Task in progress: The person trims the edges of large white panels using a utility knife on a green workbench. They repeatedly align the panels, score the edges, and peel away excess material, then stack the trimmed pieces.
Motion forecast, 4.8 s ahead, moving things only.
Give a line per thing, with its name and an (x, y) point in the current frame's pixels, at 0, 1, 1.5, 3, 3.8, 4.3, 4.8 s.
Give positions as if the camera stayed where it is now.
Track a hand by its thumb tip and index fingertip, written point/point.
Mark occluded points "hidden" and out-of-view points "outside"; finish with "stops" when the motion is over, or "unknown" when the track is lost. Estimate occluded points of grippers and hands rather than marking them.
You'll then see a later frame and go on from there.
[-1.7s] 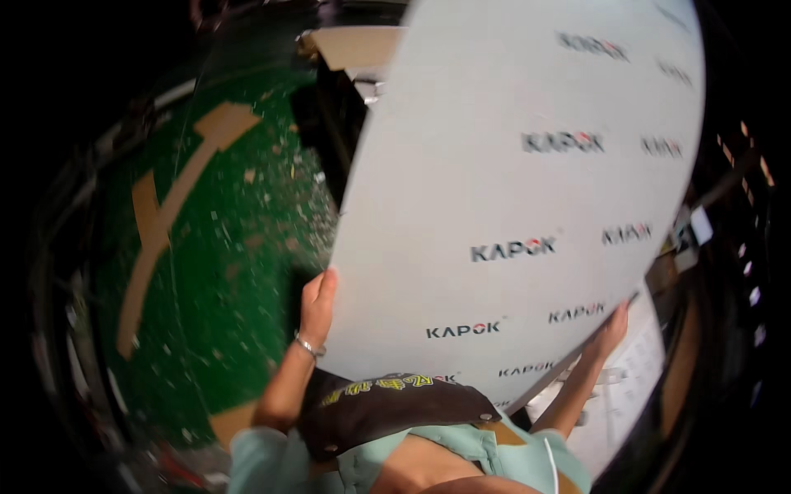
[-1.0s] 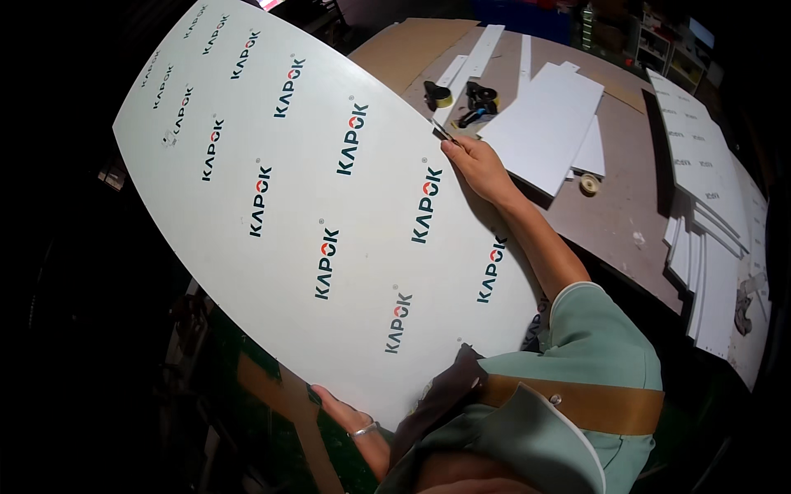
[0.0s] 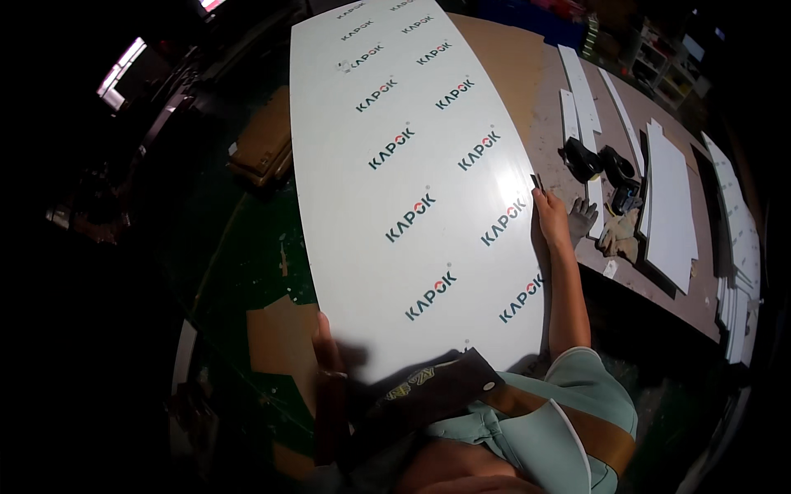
large white KAPOK panel: (408, 142) (373, 94) (334, 138) (359, 162) stops
small metal utility knife: (538, 183) (417, 101) (313, 176) (306, 192) (310, 181) (308, 188) (305, 195)
left hand: (317, 310)/(332, 310) (321, 104)/(317, 110) (312, 117)/(329, 113) (356, 156)/(362, 164) stops
right hand: (535, 191)/(534, 203) (412, 98)/(419, 105) (309, 173)/(313, 177) (306, 188)/(306, 192) (310, 180)/(311, 184) (309, 185)/(309, 189) (305, 190)/(306, 194)

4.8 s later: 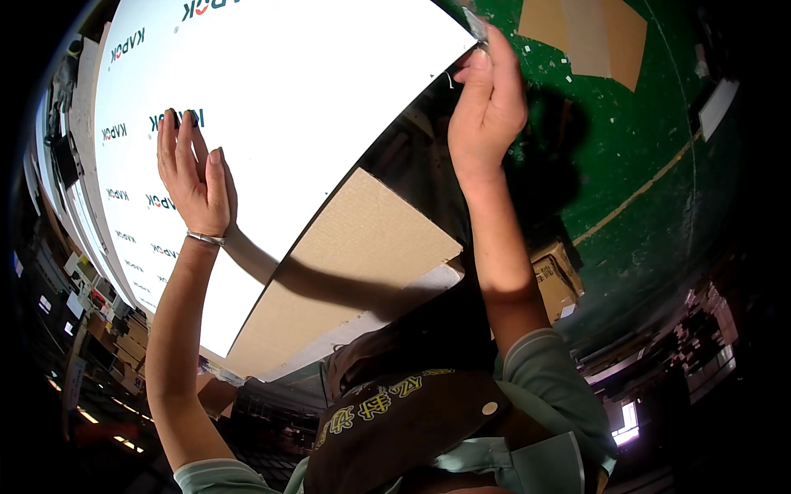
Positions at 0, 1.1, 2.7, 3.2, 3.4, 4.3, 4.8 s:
small metal utility knife: (477, 28) (462, 38) (434, 106) (493, 31) (450, 32) (501, 41) (525, 46)
right hand: (476, 54)/(474, 25) (457, 61)/(451, 32) (384, 111)/(424, 102) (509, 49)/(497, 20) (479, 61)/(465, 27) (401, 149)/(365, 138) (521, 64)/(511, 48)

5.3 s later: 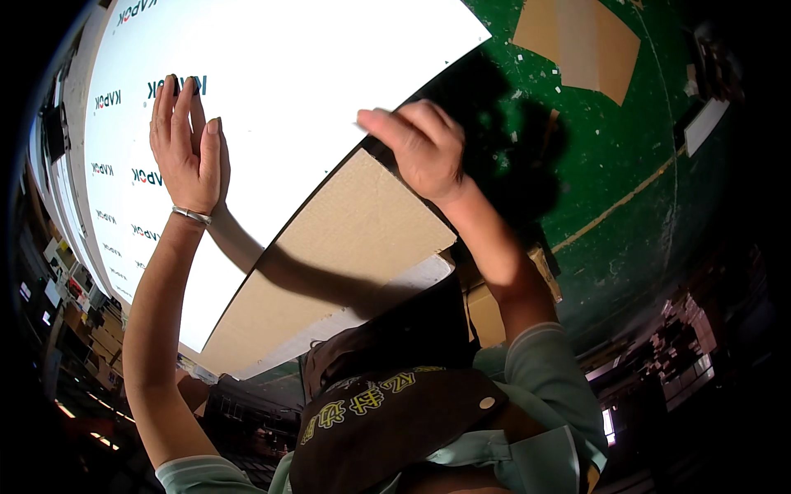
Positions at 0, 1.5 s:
right hand: (411, 101)/(400, 77) (358, 157)/(336, 155)

